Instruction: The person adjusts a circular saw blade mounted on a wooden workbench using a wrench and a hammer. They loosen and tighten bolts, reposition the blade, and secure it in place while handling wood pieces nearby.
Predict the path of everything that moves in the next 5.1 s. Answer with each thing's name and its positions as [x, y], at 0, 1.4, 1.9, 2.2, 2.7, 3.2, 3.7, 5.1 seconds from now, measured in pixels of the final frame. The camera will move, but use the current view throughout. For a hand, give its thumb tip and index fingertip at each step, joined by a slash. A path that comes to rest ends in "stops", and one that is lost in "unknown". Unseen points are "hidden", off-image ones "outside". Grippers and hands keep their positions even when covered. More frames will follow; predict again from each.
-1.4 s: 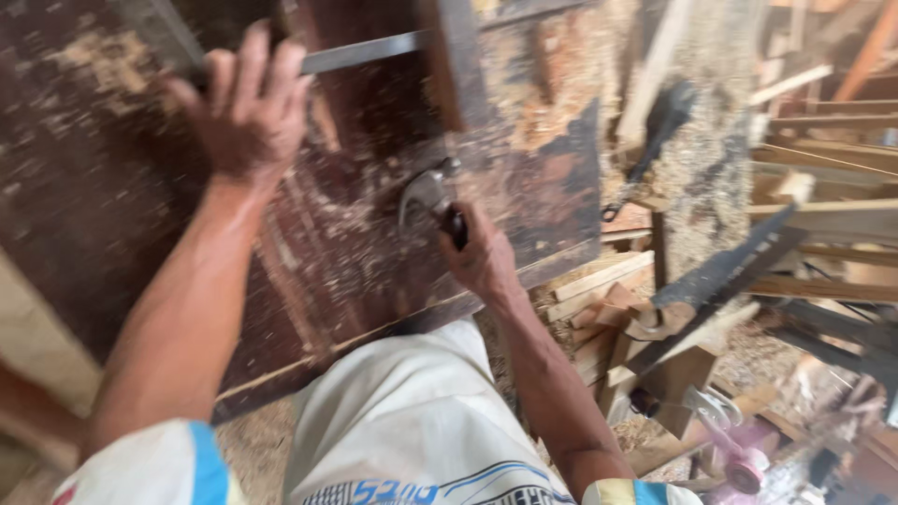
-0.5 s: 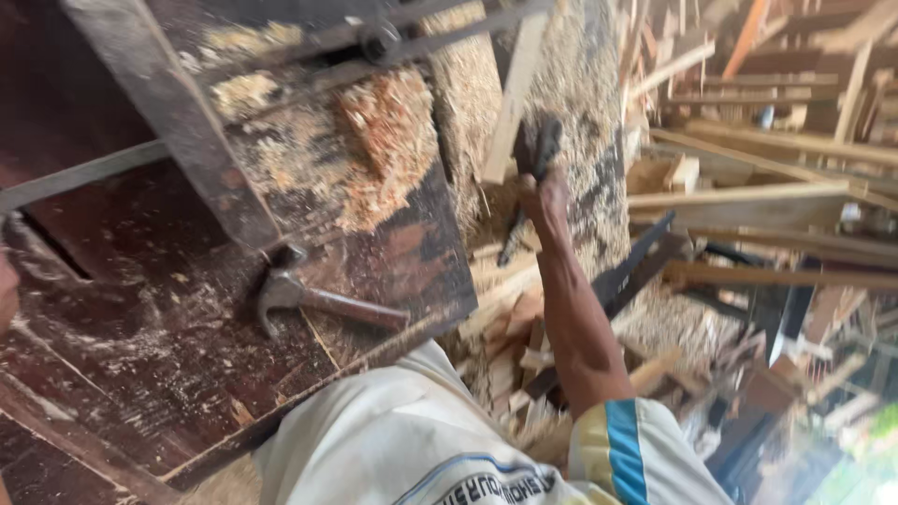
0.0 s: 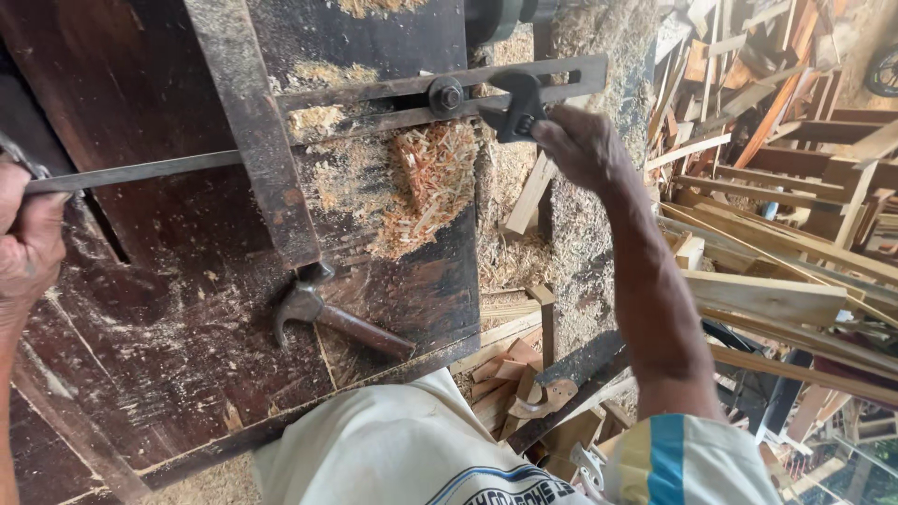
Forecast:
adjustable wrench: [540, 123] [344, 219] [496, 107] [468, 166] [369, 198] [497, 118] [490, 91] [364, 300]
steel try square: [98, 178] [19, 156] [25, 153] outside [35, 150] outside [8, 181] outside
hex nut with washer: [446, 95] [446, 95] [424, 76] [387, 95] [387, 95] [387, 95] [403, 100] [392, 72]
left hand: [49, 199]/[36, 189] [0, 153]/outside [19, 148]/outside outside outside outside outside outside
right hand: [542, 119]/[553, 143] [366, 198]/[344, 201] [505, 101]/[506, 119] [461, 159]/[476, 184] [354, 209]/[377, 217] [501, 123]/[504, 144] [485, 86]/[501, 99] [339, 285]/[345, 305]

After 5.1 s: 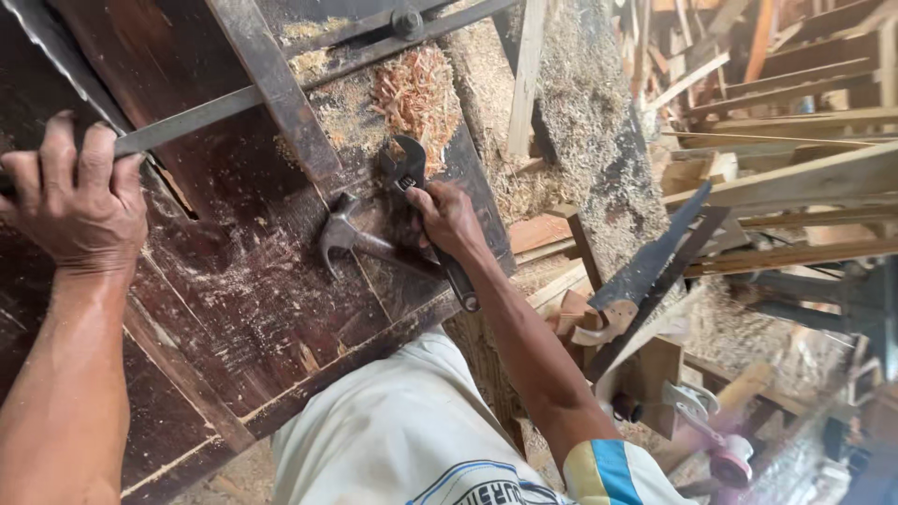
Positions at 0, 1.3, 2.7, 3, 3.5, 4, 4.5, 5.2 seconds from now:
adjustable wrench: [427, 217] [417, 187] stops
steel try square: [140, 139] [156, 154] stops
pale wood strip: [529, 70] [574, 21] outside outside outside outside outside outside
wooden saw fence with slotted metal arms: [276, 87] outside outside stops
hex nut with washer: [407, 24] [407, 24] [407, 24] [407, 24] [407, 24] [407, 24] [414, 4] outside
left hand: [122, 171]/[105, 160] [351, 45]/[284, 29] outside outside unknown
right hand: [408, 185]/[414, 208] [545, 88]/[578, 63] [494, 23]/[496, 24] [490, 19]/[494, 21] [490, 11]/[491, 10] [489, 7]/[488, 8] [490, 4]/[489, 8] [480, 5]/[476, 4]

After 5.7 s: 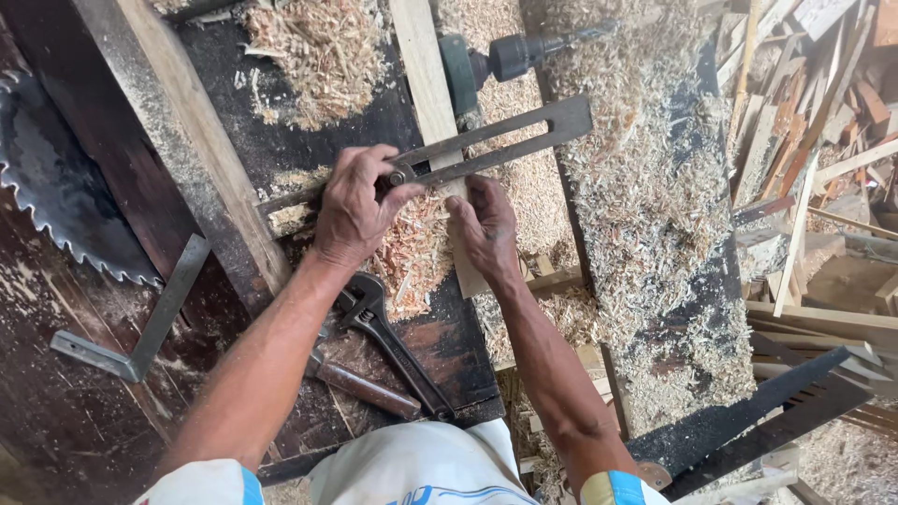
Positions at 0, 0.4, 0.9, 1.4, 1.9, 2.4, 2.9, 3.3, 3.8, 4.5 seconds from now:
steel try square: [153, 334] [153, 334] [153, 334] [153, 334] [153, 334] [153, 334] [153, 334] [153, 334] [143, 362] outside
pale wood strip: [432, 101] [426, 97] [445, 86] [441, 97] [436, 101] [426, 105] [394, 97] [252, 323] stops
left hand: [419, 194]/[393, 160] [422, 195]/[416, 141] [428, 59]/[426, 16] outside outside outside outside [152, 440]/[108, 436] [151, 364]/[122, 364] outside
right hand: [451, 203]/[462, 187] [447, 202]/[458, 187] [450, 199]/[456, 191] [462, 213]/[473, 194] outside outside outside [341, 197]/[331, 179] [355, 172]/[388, 178] [346, 152]/[386, 163]

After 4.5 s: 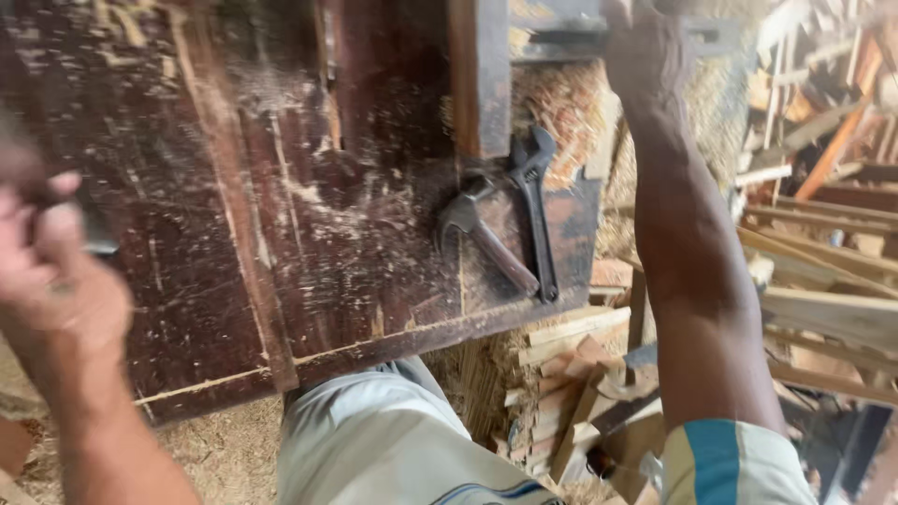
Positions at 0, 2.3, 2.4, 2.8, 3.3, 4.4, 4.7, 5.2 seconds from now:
claw hammer: [484, 238] [551, 204] [546, 185] [524, 225] [525, 219] [478, 217] stops
adjustable wrench: [536, 210] [536, 210] [536, 210] [536, 210] [536, 210] [589, 180] [661, 54] [665, 30]
steel try square: [87, 231] hidden [355, 45] [335, 35] [325, 22] outside outside outside
hex nut with washer: [620, 45] [620, 45] [620, 45] [620, 45] [620, 45] [620, 45] [620, 45] [620, 19]
right hand: [617, 18]/[629, 47] [546, 226]/[522, 226] [556, 194]/[528, 197] [527, 230]/[501, 236] [529, 212]/[507, 234] [589, 143]/[591, 138] [665, 31]/[655, 44] [647, 14]/[655, 41]

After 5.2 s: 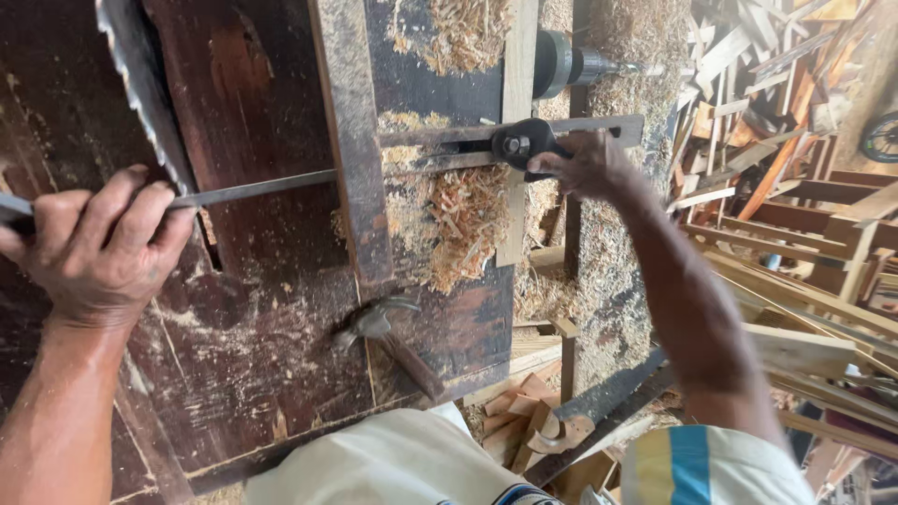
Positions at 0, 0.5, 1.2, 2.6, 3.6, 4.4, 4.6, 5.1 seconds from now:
adjustable wrench: [558, 151] [447, 223] [382, 80] outside outside outside outside outside
steel try square: [196, 199] [144, 110] outside outside outside outside outside outside
hex nut with washer: [515, 144] [487, 133] hidden hidden [480, 151] stops
left hand: [169, 206]/[158, 200] [174, 139]/[82, 96] outside outside outside outside outside outside
right hand: [534, 155]/[547, 171] [470, 185]/[460, 184] [435, 108]/[427, 85] outside outside outside outside outside

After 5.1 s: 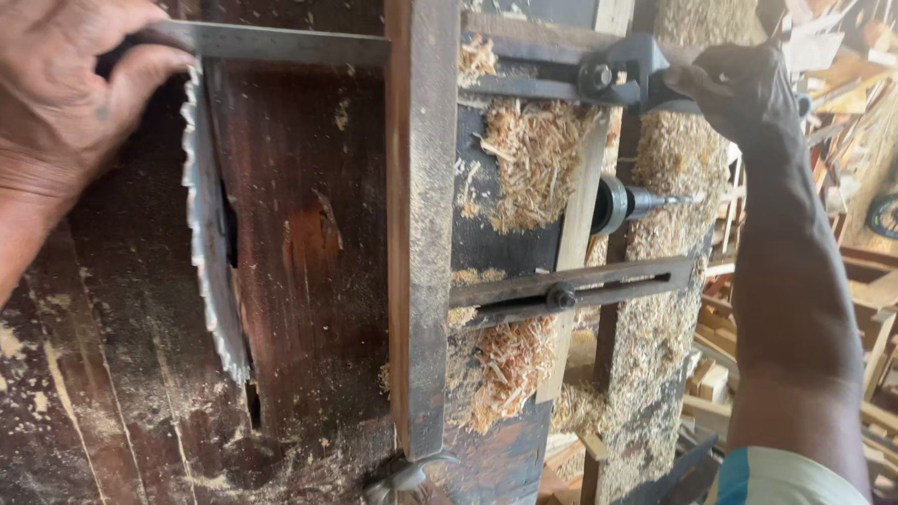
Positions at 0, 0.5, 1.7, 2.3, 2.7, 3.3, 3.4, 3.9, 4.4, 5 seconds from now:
adjustable wrench: [681, 84] [695, 83] [545, 283] [664, 98] [601, 155] [522, 384] [502, 442] outside outside outside
steel try square: [232, 41] [242, 43] [205, 34] [212, 31] [225, 60] [181, 117] [168, 206] [209, 382] [223, 379] [248, 370]
hex nut with washer: [596, 76] [601, 75] [566, 101] [589, 69] [578, 88] [538, 132] hidden hidden hidden hidden
left hand: [187, 101]/[152, 77] [188, 112]/[156, 90] [161, 100]/[132, 75] [152, 96]/[143, 77] [163, 100]/[145, 80] [118, 147]/[78, 130] [116, 217]/[72, 233] [203, 379]/[170, 385] [179, 376]/[179, 382] [191, 386]/[189, 385]
right hand: [673, 67]/[686, 76] [688, 76]/[702, 83] [582, 242]/[549, 225] [632, 86]/[648, 104] [573, 153]/[582, 172] [517, 362]/[522, 362] [494, 401]/[496, 402] [467, 478]/[471, 479] [456, 491]/[445, 473] outside

